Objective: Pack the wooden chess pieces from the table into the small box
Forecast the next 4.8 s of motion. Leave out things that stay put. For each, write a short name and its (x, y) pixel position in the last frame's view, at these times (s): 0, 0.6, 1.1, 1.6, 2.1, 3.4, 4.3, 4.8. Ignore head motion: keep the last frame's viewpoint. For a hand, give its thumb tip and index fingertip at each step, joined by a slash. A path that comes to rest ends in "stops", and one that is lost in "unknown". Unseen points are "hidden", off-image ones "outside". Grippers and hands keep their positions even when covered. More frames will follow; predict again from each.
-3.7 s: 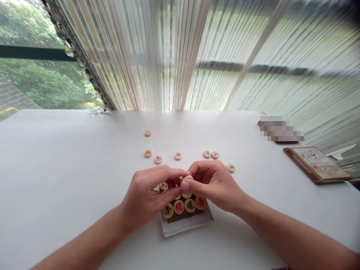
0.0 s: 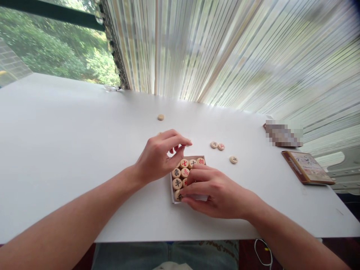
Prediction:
wooden chess piece with black character: (214, 145) (214, 145) (214, 145) (214, 145) (214, 145) (211, 141) (200, 153) (200, 153)
left hand: (181, 146)/(191, 147) (182, 146)/(191, 148) (182, 146)/(191, 148) (174, 135)/(181, 134) (168, 132)/(174, 131) (179, 140)/(183, 140) (197, 156)/(203, 154) (199, 155)/(207, 150)
right hand: (185, 198)/(183, 201) (182, 197)/(180, 200) (179, 207)/(178, 202) (215, 142)/(209, 144) (218, 142)/(212, 137) (208, 140)/(207, 137) (199, 159)/(201, 153) (201, 156)/(201, 152)

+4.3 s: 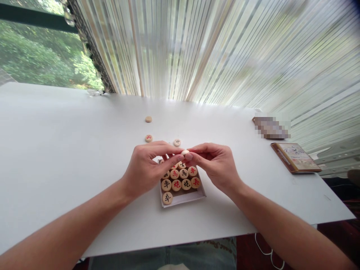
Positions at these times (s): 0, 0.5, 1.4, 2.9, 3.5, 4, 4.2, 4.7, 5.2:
wooden chess piece with black character: (186, 154) (185, 155) (187, 154) (191, 159) (189, 153) (189, 153) (189, 153) (190, 157) (192, 159)
left hand: (183, 157)/(189, 155) (184, 157)/(191, 151) (191, 165)/(189, 149) (188, 167)/(193, 154) (185, 160)/(188, 147) (184, 158)/(186, 150) (184, 158)/(186, 152) (187, 166)/(193, 152) (188, 168)/(194, 153)
right hand: (184, 160)/(186, 154) (186, 157)/(186, 153) (185, 162)/(184, 150) (186, 167)/(186, 159) (187, 165)/(188, 148) (186, 168)/(187, 149) (187, 165)/(185, 154) (184, 166)/(187, 162) (188, 160)/(187, 165)

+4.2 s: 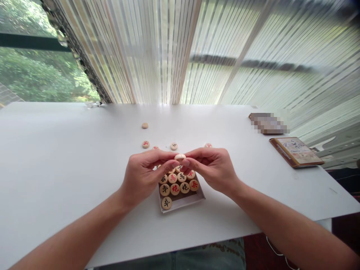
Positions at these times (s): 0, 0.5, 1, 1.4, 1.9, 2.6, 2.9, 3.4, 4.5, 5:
wooden chess piece with black character: (180, 157) (182, 161) (183, 163) (183, 163) (184, 165) (179, 160) (178, 162) (181, 166) (166, 203) (165, 204)
left hand: (179, 162)/(180, 156) (182, 170)/(187, 155) (184, 172)/(188, 157) (183, 171)/(187, 157) (184, 173)/(190, 159) (180, 166)/(182, 157) (176, 163)/(179, 164) (172, 161)/(180, 163) (162, 154)/(172, 155) (163, 154)/(173, 155)
right hand: (180, 170)/(179, 158) (178, 171)/(182, 166) (181, 164)/(182, 169) (180, 174)/(181, 167) (179, 169)/(185, 171) (180, 173)/(176, 162) (178, 176)/(174, 159) (178, 174)/(178, 165) (168, 208)/(166, 200) (168, 206)/(168, 209)

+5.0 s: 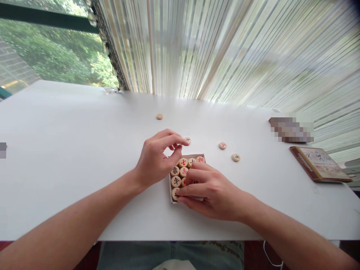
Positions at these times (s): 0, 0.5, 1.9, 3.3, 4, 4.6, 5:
wooden chess piece with red character: (222, 146) (222, 146) (222, 146) (213, 153) (203, 163) (204, 161) (205, 161)
left hand: (179, 145)/(189, 147) (178, 143)/(187, 144) (169, 132)/(171, 129) (189, 151)/(192, 152) (207, 164)/(212, 165) (206, 164)/(212, 160) (206, 164)/(209, 157)
right hand: (180, 196)/(179, 200) (183, 189)/(184, 194) (235, 125)/(232, 130) (208, 158)/(214, 153) (202, 167)/(201, 161) (204, 170)/(208, 162) (204, 165)/(206, 161)

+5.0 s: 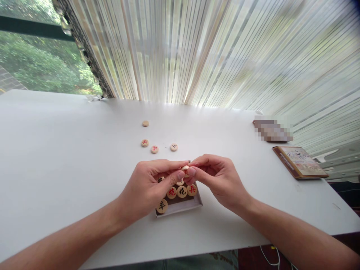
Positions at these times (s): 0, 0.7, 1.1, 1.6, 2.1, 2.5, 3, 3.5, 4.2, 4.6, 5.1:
wooden chess piece with red character: (186, 171) (189, 173) (190, 178) (191, 179) (188, 175) (186, 167) (188, 170) (188, 173) (190, 183) (188, 178) (190, 183)
left hand: (188, 174)/(192, 165) (190, 177)/(194, 167) (189, 184)/(198, 173) (190, 186)/(200, 175) (185, 181)/(192, 168) (180, 173)/(188, 162) (181, 174)/(186, 165) (184, 177)/(192, 169) (191, 187)/(199, 179) (187, 185)/(192, 171) (190, 189)/(199, 179)
right hand: (185, 176)/(188, 171) (186, 187)/(191, 170) (186, 188)/(193, 175) (189, 188)/(191, 176) (190, 183)/(186, 169) (189, 181)/(190, 164) (189, 181)/(189, 161) (189, 181)/(186, 171) (183, 193)/(192, 188) (190, 189)/(187, 181) (186, 194)/(191, 186)

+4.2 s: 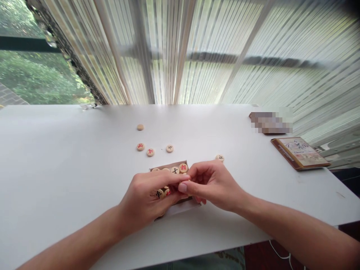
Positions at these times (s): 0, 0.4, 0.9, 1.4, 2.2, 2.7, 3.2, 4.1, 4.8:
wooden chess piece with red character: (184, 185) (182, 180) (183, 185) (182, 179) (184, 185) (172, 207) stops
left hand: (185, 189)/(192, 180) (182, 188)/(185, 173) (185, 191)/(191, 180) (181, 187)/(184, 175) (165, 175)/(178, 176) (156, 168)/(169, 166) (157, 169)/(170, 168) (136, 143)/(141, 137) (130, 145)/(139, 140)
right hand: (176, 196)/(186, 190) (181, 192)/(181, 184) (178, 197)/(185, 188) (180, 190)/(178, 182) (185, 190)/(185, 187) (173, 212)/(175, 209) (174, 210)/(173, 214) (177, 201)/(174, 206) (192, 155)/(190, 159)

